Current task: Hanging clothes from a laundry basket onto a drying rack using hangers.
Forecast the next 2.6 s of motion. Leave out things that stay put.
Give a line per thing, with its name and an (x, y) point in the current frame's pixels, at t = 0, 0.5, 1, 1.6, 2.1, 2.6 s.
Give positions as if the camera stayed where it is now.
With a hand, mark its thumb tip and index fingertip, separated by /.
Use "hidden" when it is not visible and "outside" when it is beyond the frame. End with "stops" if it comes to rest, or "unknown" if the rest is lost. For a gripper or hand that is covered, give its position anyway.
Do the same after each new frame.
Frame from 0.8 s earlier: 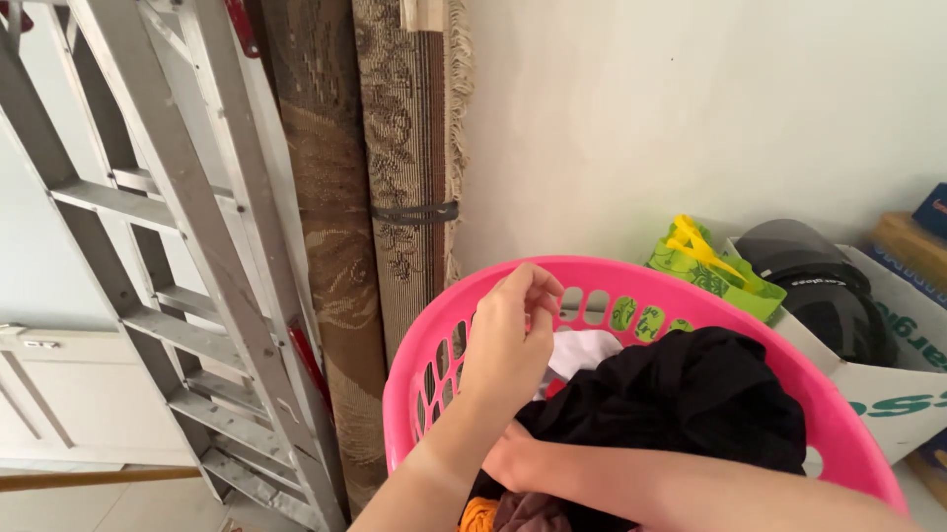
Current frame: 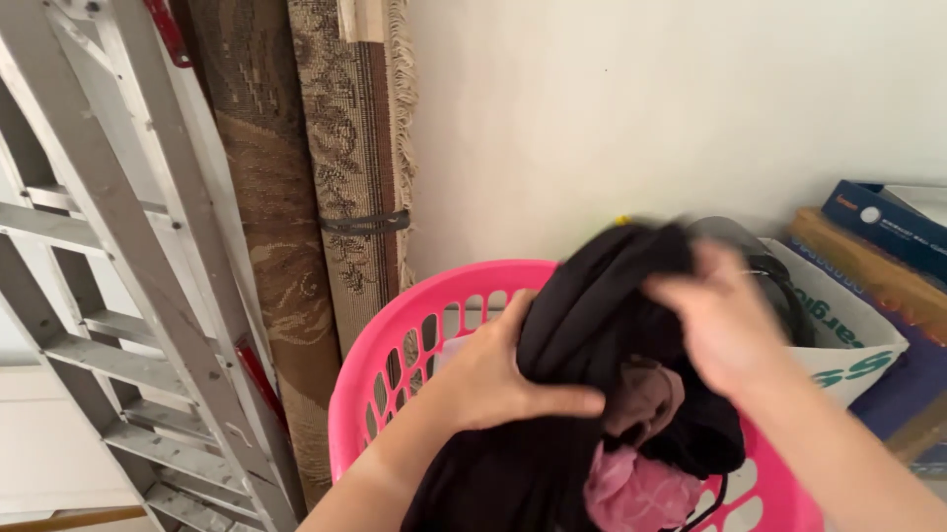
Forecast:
black garment: (570, 369) (510, 358) (512, 189) (579, 380) (527, 311) (470, 301)
pale pink and grey garment: (536, 345) (536, 345) (529, 399) (643, 455) (643, 503) (643, 503)
left hand: (570, 367)/(541, 304) (481, 282)/(479, 257) (437, 36)/(476, 48) (607, 343)/(568, 281) (416, 209)/(434, 210) (382, 136)/(429, 149)
right hand: (648, 288)/(632, 259) (600, 310)/(610, 253) (603, 259)/(606, 223) (622, 240)/(603, 230) (676, 247)/(646, 246) (547, 393)/(531, 335)

